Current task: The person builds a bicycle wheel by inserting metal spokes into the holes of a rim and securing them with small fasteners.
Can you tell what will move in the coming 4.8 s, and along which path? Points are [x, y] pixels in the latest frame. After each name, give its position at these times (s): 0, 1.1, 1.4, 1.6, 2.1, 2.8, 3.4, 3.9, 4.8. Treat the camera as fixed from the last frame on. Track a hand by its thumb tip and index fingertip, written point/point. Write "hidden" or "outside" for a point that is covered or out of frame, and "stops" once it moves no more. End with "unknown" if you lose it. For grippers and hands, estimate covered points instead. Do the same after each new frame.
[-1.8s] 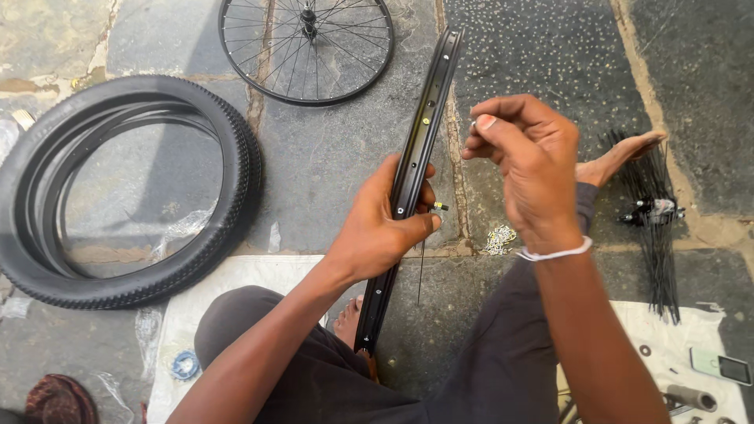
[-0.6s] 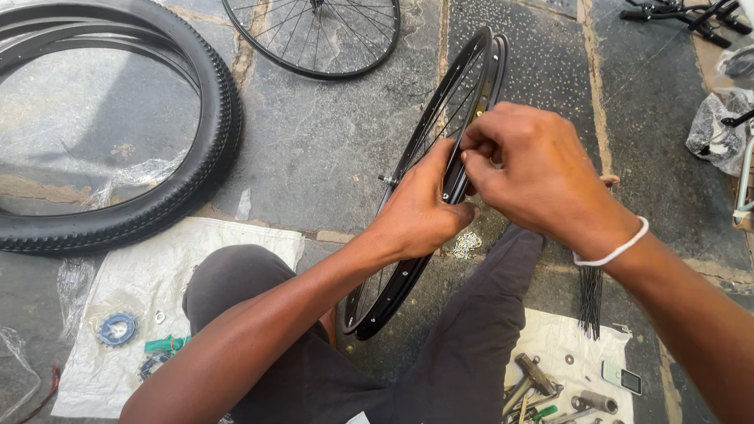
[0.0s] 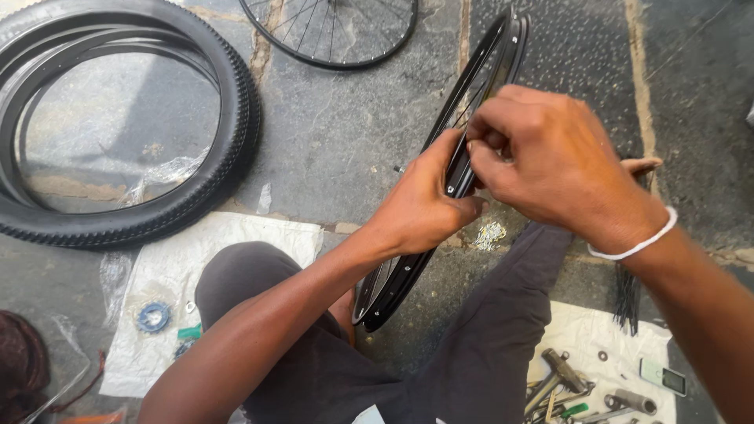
black bicycle wheel, partly laced: [441, 173] [453, 166] [452, 165] [452, 166] [445, 166] [477, 144] [467, 122] [449, 139] [442, 149]
small silver spoke nipple: hidden hidden hidden hidden hidden [443, 134] [433, 110] [468, 112] [480, 108]
left hand: [478, 203]/[477, 146] [415, 121]/[417, 114] [410, 117]/[409, 112] [410, 117]/[411, 107] [407, 118]/[406, 107] [452, 217]/[430, 185] [466, 192]/[441, 160] [490, 187]/[467, 166] [482, 184]/[472, 160]
right hand: [475, 144]/[487, 136] [419, 144]/[403, 140] [418, 150]/[404, 141] [418, 140]/[405, 144] [415, 133]/[390, 141] [496, 258]/[503, 257] [487, 251]/[491, 249] [501, 215]/[495, 215] [471, 160]/[474, 141]

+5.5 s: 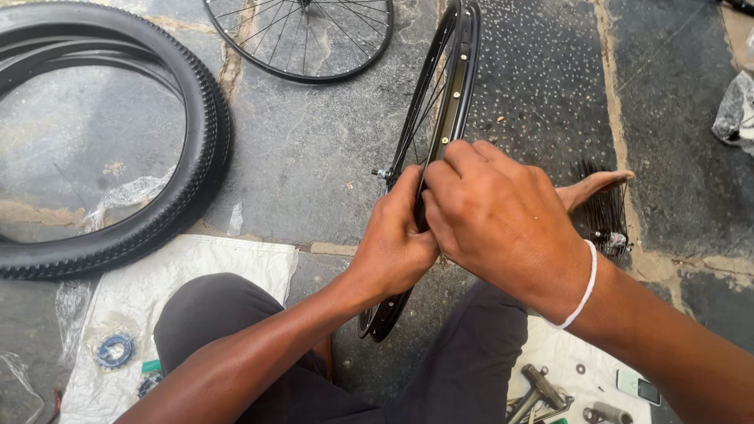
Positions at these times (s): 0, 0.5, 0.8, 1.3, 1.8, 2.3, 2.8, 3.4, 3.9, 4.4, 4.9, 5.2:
black bicycle wheel, partly laced: [421, 174] [415, 171] [411, 170] [406, 175] [405, 174] [408, 174] [410, 173] [414, 168] [413, 164] [383, 158] [416, 168] [439, 175]
small silver spoke nipple: [445, 140] [393, 151] [363, 143] [342, 142] [337, 139] [343, 139] [347, 137] [352, 132] hidden hidden hidden hidden
small silver spoke nipple: hidden hidden hidden hidden hidden hidden hidden hidden hidden [382, 105] [391, 122] [419, 143]
left hand: [444, 215]/[434, 198] [373, 187]/[372, 150] [345, 180]/[345, 146] [320, 176]/[327, 149] [315, 174]/[325, 151] [320, 174]/[330, 151] [324, 175]/[333, 150] [336, 167]/[336, 136] [355, 175]/[353, 187] [408, 197]/[375, 138] [419, 219]/[393, 160] [439, 237]/[421, 193]
right hand: [433, 196]/[448, 188] [383, 189]/[353, 191] [353, 194]/[337, 181] [338, 190]/[321, 178] [332, 185]/[319, 181] [339, 181]/[320, 186] [340, 182]/[324, 184] [390, 109]/[370, 117] [391, 225]/[386, 221] [384, 198]/[388, 196] [404, 213]/[401, 212] [427, 210]/[428, 197]

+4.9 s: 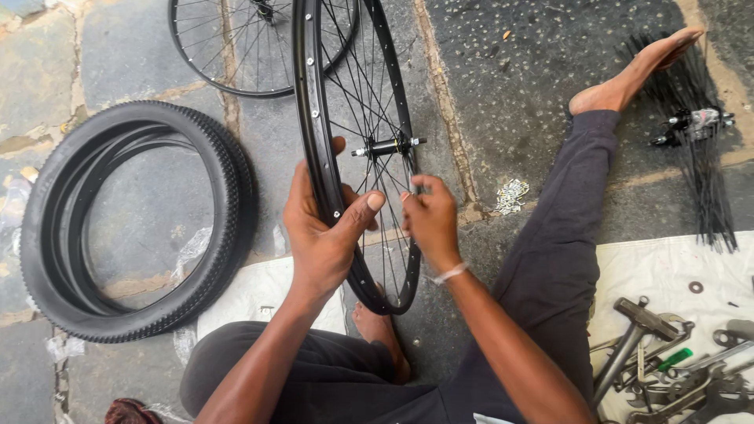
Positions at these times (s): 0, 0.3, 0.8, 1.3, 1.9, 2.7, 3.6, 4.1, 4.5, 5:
black bicycle wheel, partly laced: [363, 147] [384, 147] [392, 131] [389, 154] [376, 173] [379, 171] [367, 166] stops
small silver spoke nipple: [316, 113] [348, 123] [360, 134] [397, 131] hidden hidden hidden hidden hidden hidden
small silver spoke nipple: hidden hidden hidden [494, 136] [394, 186] hidden hidden hidden hidden hidden
left hand: [381, 199]/[342, 148] [406, 210]/[376, 171] [424, 213]/[387, 180] [439, 212]/[411, 193] [444, 214]/[406, 180] [428, 204]/[410, 181] [291, 198]/[299, 167] [264, 206]/[276, 182] stops
right hand: [407, 187]/[404, 186] [427, 176]/[426, 161] [518, 206]/[521, 201] [495, 140]/[489, 140] [397, 182]/[380, 151] [396, 191]/[406, 174] [331, 216]/[308, 182] [296, 215]/[284, 207] [295, 211]/[279, 209] [300, 201]/[286, 205]

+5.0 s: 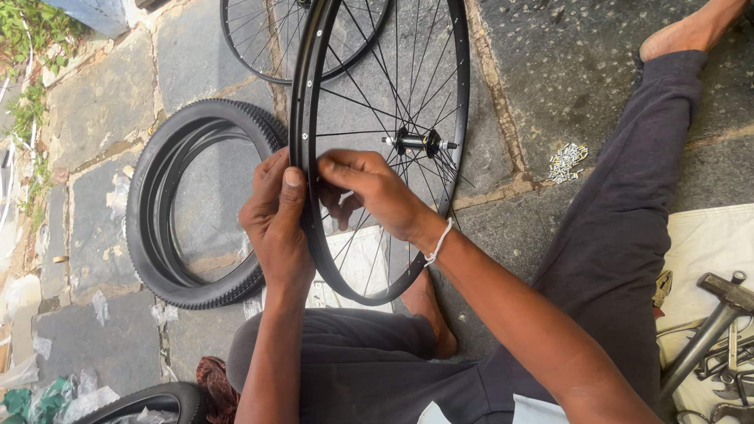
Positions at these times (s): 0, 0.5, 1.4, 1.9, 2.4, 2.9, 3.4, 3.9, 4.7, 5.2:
black bicycle wheel, partly laced: [389, 139] [391, 139] [395, 100] [406, 99] [397, 105] [404, 127] [402, 135] [411, 127] [405, 120] [398, 123]
small silver spoke nipple: hidden hidden [336, 104] [356, 105] [391, 103] hidden hidden hidden hidden hidden
left hand: [293, 176]/[303, 153] [296, 178]/[304, 153] [381, 156]/[365, 135] [423, 174]/[385, 155] [443, 176]/[409, 141] [473, 176]/[444, 143] [474, 173]/[449, 144] [406, 134]/[402, 102] [322, 156]/[327, 122] [308, 159]/[316, 130]
right hand: [325, 173]/[312, 178] [323, 173]/[313, 188] [412, 126]/[419, 106] [592, 184]/[595, 174] [580, 143]/[583, 141] [433, 144]/[417, 124] [438, 154]/[422, 119] [445, 127]/[426, 126] [355, 156]/[352, 152] [337, 168]/[337, 150]

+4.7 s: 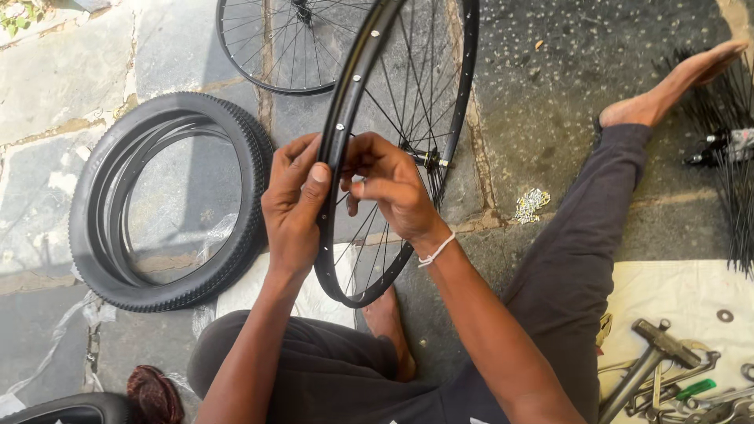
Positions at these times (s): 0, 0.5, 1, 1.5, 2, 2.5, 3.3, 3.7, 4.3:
black bicycle wheel, partly laced: [404, 147] [395, 149] [392, 149] [390, 149] [389, 128] [389, 125] [401, 129] [407, 128] [417, 128]
small silver spoke nipple: hidden hidden hidden hidden [334, 94] [337, 100] [359, 102] [369, 99] [374, 104]
left hand: [321, 170]/[328, 138] [305, 170]/[315, 144] [303, 172]/[314, 145] [302, 167]/[308, 140] [365, 165]/[350, 148] [394, 173]/[361, 137] [409, 184]/[376, 146] [418, 181]/[386, 143] [421, 184]/[397, 143]
right hand: [352, 175]/[348, 169] [331, 183]/[333, 166] [333, 169]/[327, 175] [330, 170]/[320, 174] [422, 200]/[413, 201] [417, 164]/[426, 171] [434, 172]/[439, 186] [441, 200]/[448, 199] [436, 168]/[423, 160]

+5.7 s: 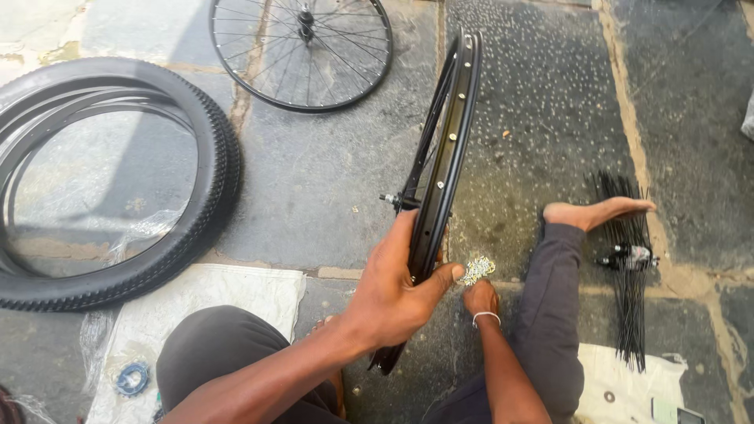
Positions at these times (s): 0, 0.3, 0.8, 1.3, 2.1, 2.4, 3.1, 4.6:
black bicycle wheel, partly laced: [426, 203] [419, 212] [417, 224] [413, 220] [414, 218] [416, 216] [412, 215] [412, 211]
left hand: [459, 267]/[439, 231] [459, 266]/[438, 241] [473, 269]/[449, 237] [463, 259]/[446, 233] [472, 259]/[450, 228] [469, 254]/[448, 229] [418, 207]/[409, 184] [344, 197]/[346, 165]
right hand: [467, 285]/[479, 284] [479, 242]/[480, 239] [448, 232]/[450, 184] [453, 235]/[454, 178] [456, 216]/[461, 164] [453, 227]/[444, 177] [428, 215]/[406, 210] [364, 216]/[355, 199]

